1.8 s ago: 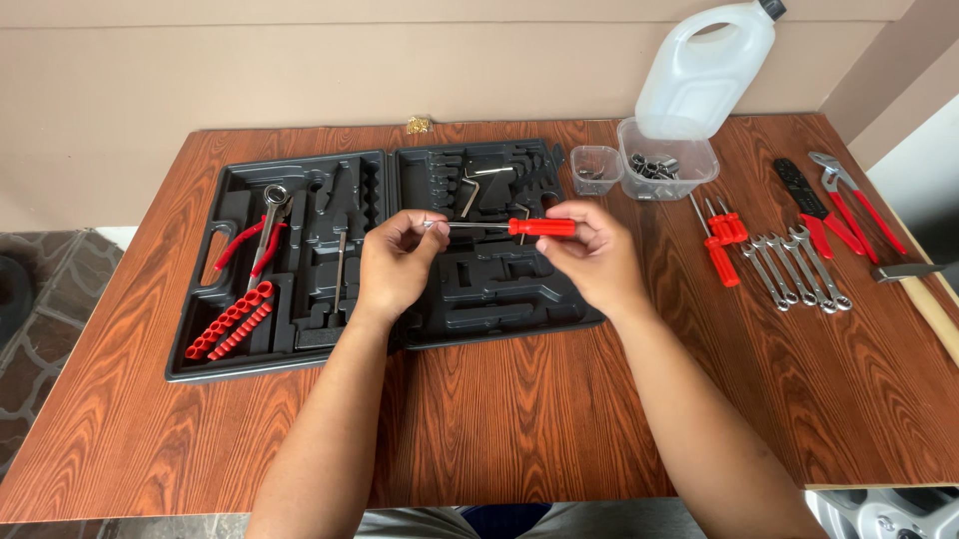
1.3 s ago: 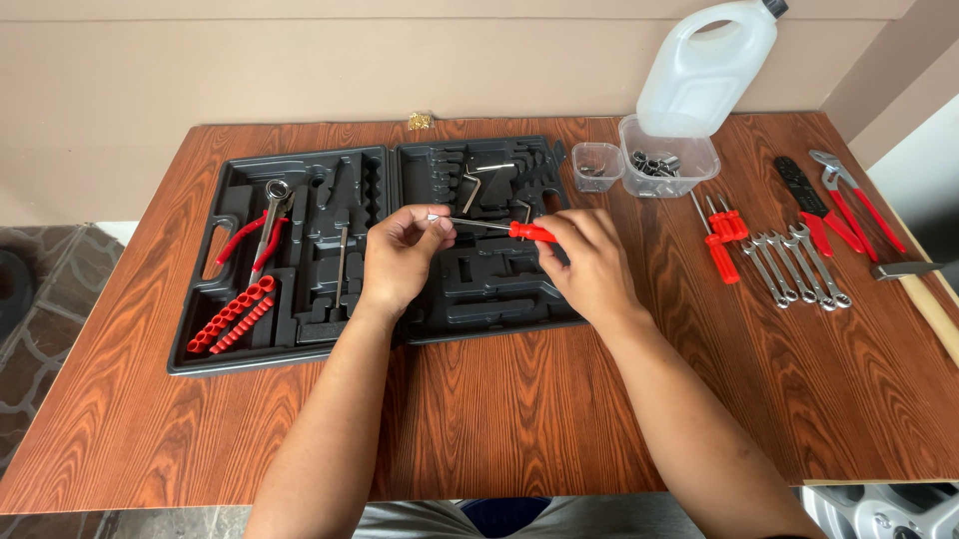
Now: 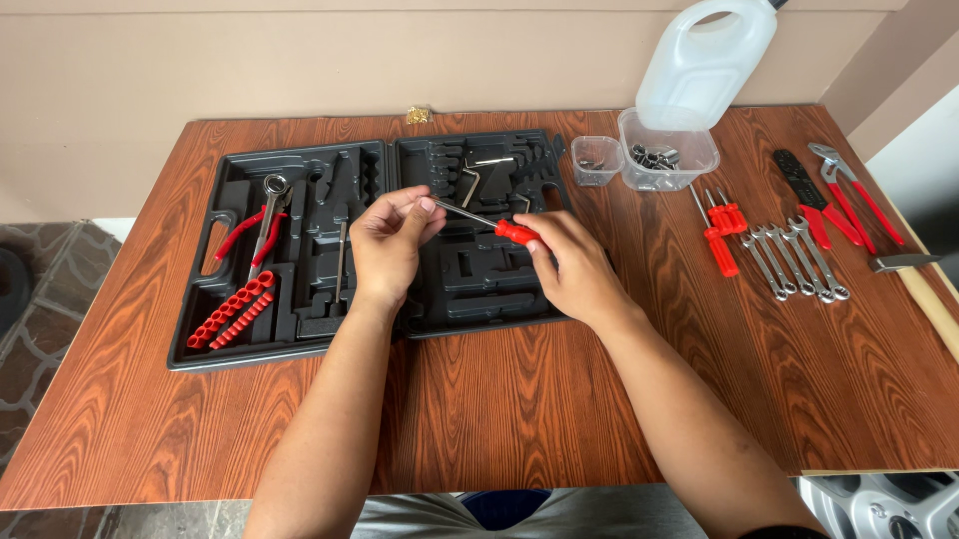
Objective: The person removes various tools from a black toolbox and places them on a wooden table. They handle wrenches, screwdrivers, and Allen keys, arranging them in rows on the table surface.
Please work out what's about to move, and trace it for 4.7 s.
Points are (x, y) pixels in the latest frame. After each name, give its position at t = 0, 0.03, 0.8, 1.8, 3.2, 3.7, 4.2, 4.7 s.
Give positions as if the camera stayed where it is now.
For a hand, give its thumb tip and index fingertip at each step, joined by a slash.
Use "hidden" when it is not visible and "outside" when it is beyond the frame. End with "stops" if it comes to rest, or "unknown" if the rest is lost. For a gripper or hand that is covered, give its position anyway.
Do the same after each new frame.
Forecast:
red-handled long screwdriver: (493, 226) (492, 226) (497, 235) (676, 221) hidden (697, 222) stops
left hand: (427, 202)/(428, 191) (427, 202)/(428, 192) (434, 205)/(433, 183) (438, 205)/(443, 189) (431, 206)/(438, 199) (439, 210)/(441, 199) (462, 193)/(463, 185) (465, 164)/(467, 161)
right hand: (529, 246)/(521, 218) (526, 248)/(521, 219) (521, 259)/(521, 234) (688, 252)/(698, 236) (647, 228)/(660, 218) (537, 222)/(543, 208) (543, 209)/(547, 193) (548, 206)/(552, 191)

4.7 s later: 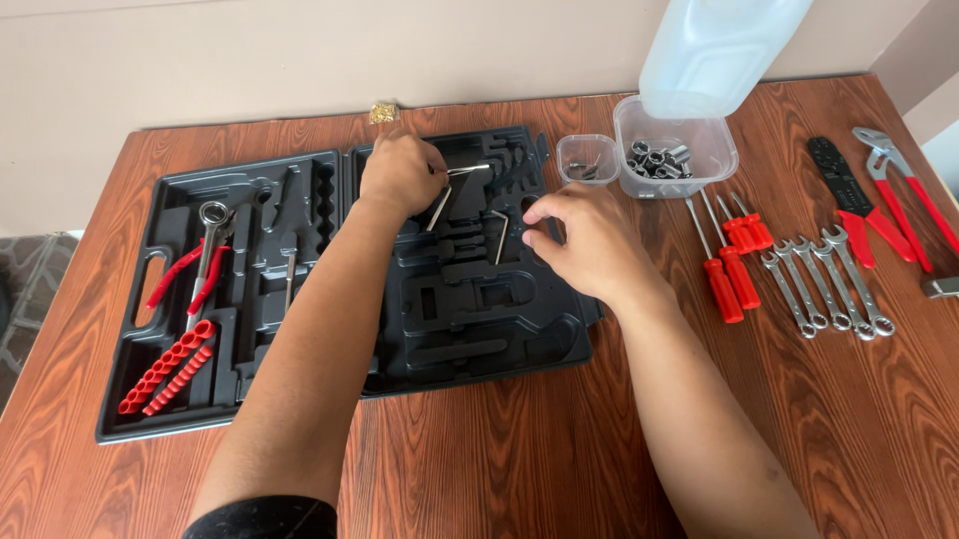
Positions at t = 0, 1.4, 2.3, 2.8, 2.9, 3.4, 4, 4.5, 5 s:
thin small Allen key: hidden (497, 227) (497, 225) (519, 230) (538, 224) (670, 226) (671, 230) (621, 254) (624, 266)
left hand: (437, 178)/(440, 174) (470, 223)/(476, 225) (480, 227)/(477, 222) (497, 230)/(498, 221) (504, 228)/(504, 213) (514, 232)/(511, 214) (514, 237)/(511, 221) (518, 240)/(515, 224) (492, 226)/(488, 211)
right hand: (527, 238)/(531, 220) (518, 233)/(519, 217) (520, 236)/(522, 226) (528, 239)/(533, 230) (549, 242)/(553, 232) (676, 245)/(683, 239) (678, 245)/(675, 244) (622, 267)/(626, 264) (625, 249)/(633, 248)

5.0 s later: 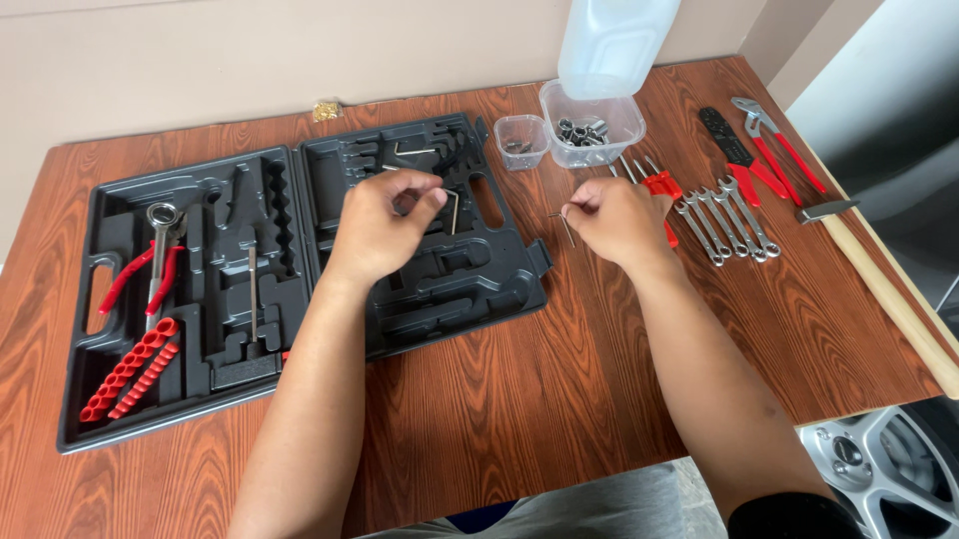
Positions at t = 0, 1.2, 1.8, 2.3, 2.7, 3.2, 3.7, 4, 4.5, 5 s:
small silver Allen key: (409, 152) (409, 152) (409, 152) (414, 148) (418, 141) (429, 201) (427, 192) (432, 192) (448, 198) (567, 185)
left hand: (442, 194)/(437, 182) (381, 196)/(381, 184) (385, 176)/(391, 169) (398, 153)/(404, 145) (396, 142)/(404, 144) (409, 202)/(410, 176) (406, 205)/(403, 200) (410, 203)/(411, 198) (425, 205)/(428, 201) (447, 204)/(444, 193)
right hand: (566, 211)/(572, 211) (488, 204)/(490, 190) (491, 198)/(491, 184) (493, 190)/(493, 179) (490, 184)/(488, 172) (439, 208)/(438, 191) (448, 207)/(448, 200) (448, 212)/(451, 202) (454, 209)/(458, 202) (571, 200)/(574, 195)

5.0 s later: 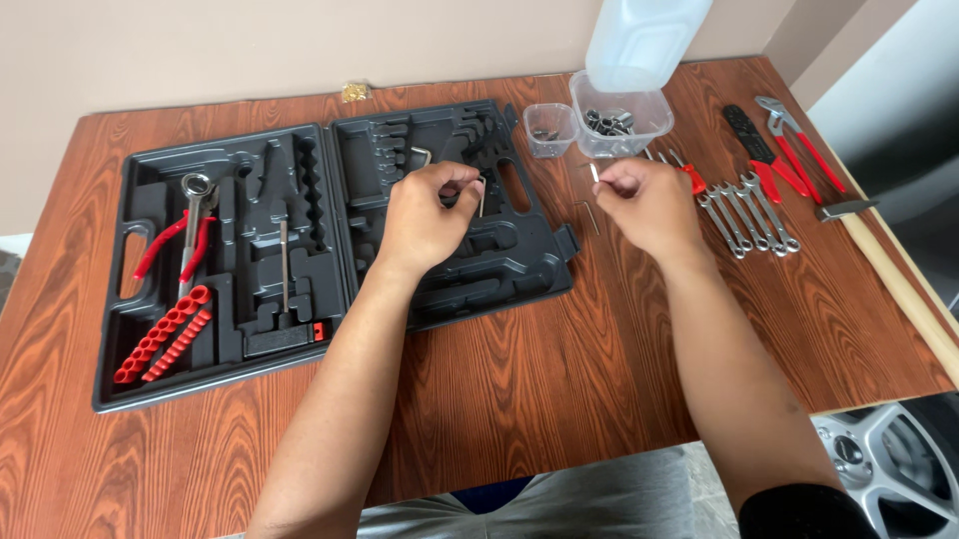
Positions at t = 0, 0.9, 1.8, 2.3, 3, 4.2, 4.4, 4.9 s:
small silver Allen key: (595, 172) (598, 205) stops
medium silver Allen key: (481, 199) (481, 199) (481, 199) (479, 199) (472, 168) (478, 151) (475, 139) (449, 191)
left hand: (479, 185)/(476, 174) (479, 190)/(476, 180) (417, 168)/(414, 159) (389, 156)/(389, 154) (423, 167)/(422, 158) (448, 171)/(456, 168) (431, 155)/(440, 150) (441, 176)/(441, 176)
right hand: (597, 187)/(601, 182) (601, 211)/(604, 214) (534, 189)/(537, 183) (474, 178)/(477, 171) (483, 145)/(490, 138) (485, 140)/(481, 137) (474, 161)/(473, 151) (454, 205)/(452, 191)

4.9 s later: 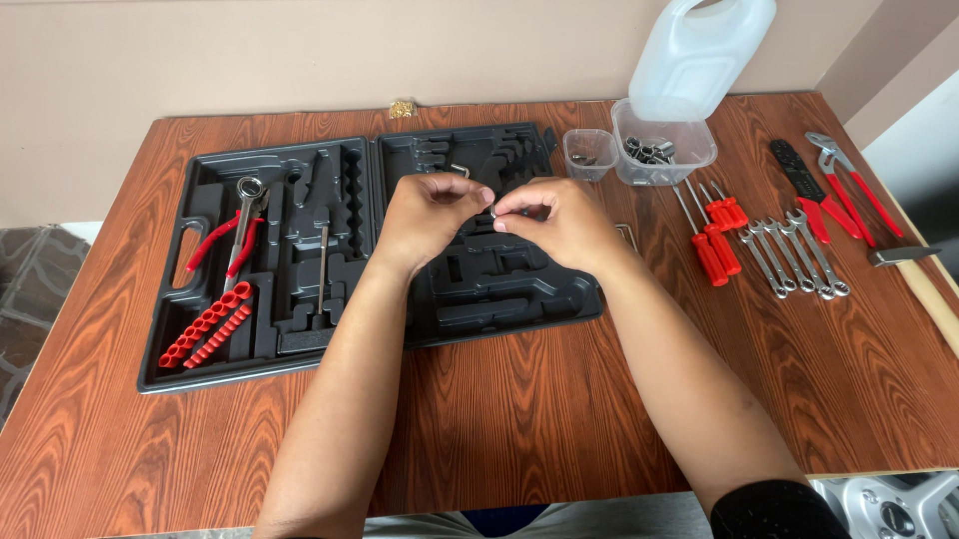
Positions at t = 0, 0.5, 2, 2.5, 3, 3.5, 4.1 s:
medium silver Allen key: (493, 211) (487, 213) (535, 178) (644, 221) (643, 229) (637, 234) hidden
left hand: (487, 196)/(486, 196) (471, 188)/(471, 203) (478, 163)/(486, 182) (503, 180)/(504, 192) (505, 187)/(506, 194) (504, 192)/(507, 193) (411, 153)/(416, 159)
right hand: (497, 225)/(496, 212) (500, 226)/(495, 209) (539, 194)/(544, 185) (645, 232)/(649, 228) (641, 237)/(645, 236) (639, 237)/(639, 236) (552, 199)/(554, 192)

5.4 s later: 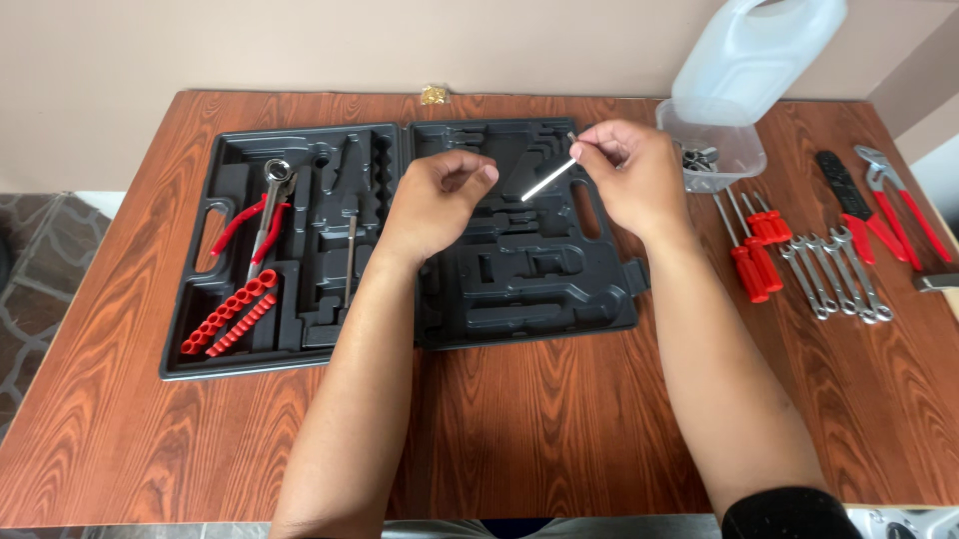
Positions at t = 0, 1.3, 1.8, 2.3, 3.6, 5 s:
large silver Allen key: (551, 175) (577, 158) (564, 197) (553, 209) (541, 204) (694, 244)
left hand: (495, 170)/(493, 168) (551, 195)/(555, 192) (513, 169)/(513, 154) (513, 178)/(516, 176) (518, 195)/(518, 195) (549, 190)/(546, 190)
right hand: (576, 148)/(579, 144) (570, 168)/(565, 163) (565, 195)/(548, 193) (561, 205)/(539, 199) (546, 222)/(545, 206) (688, 246)/(689, 243)

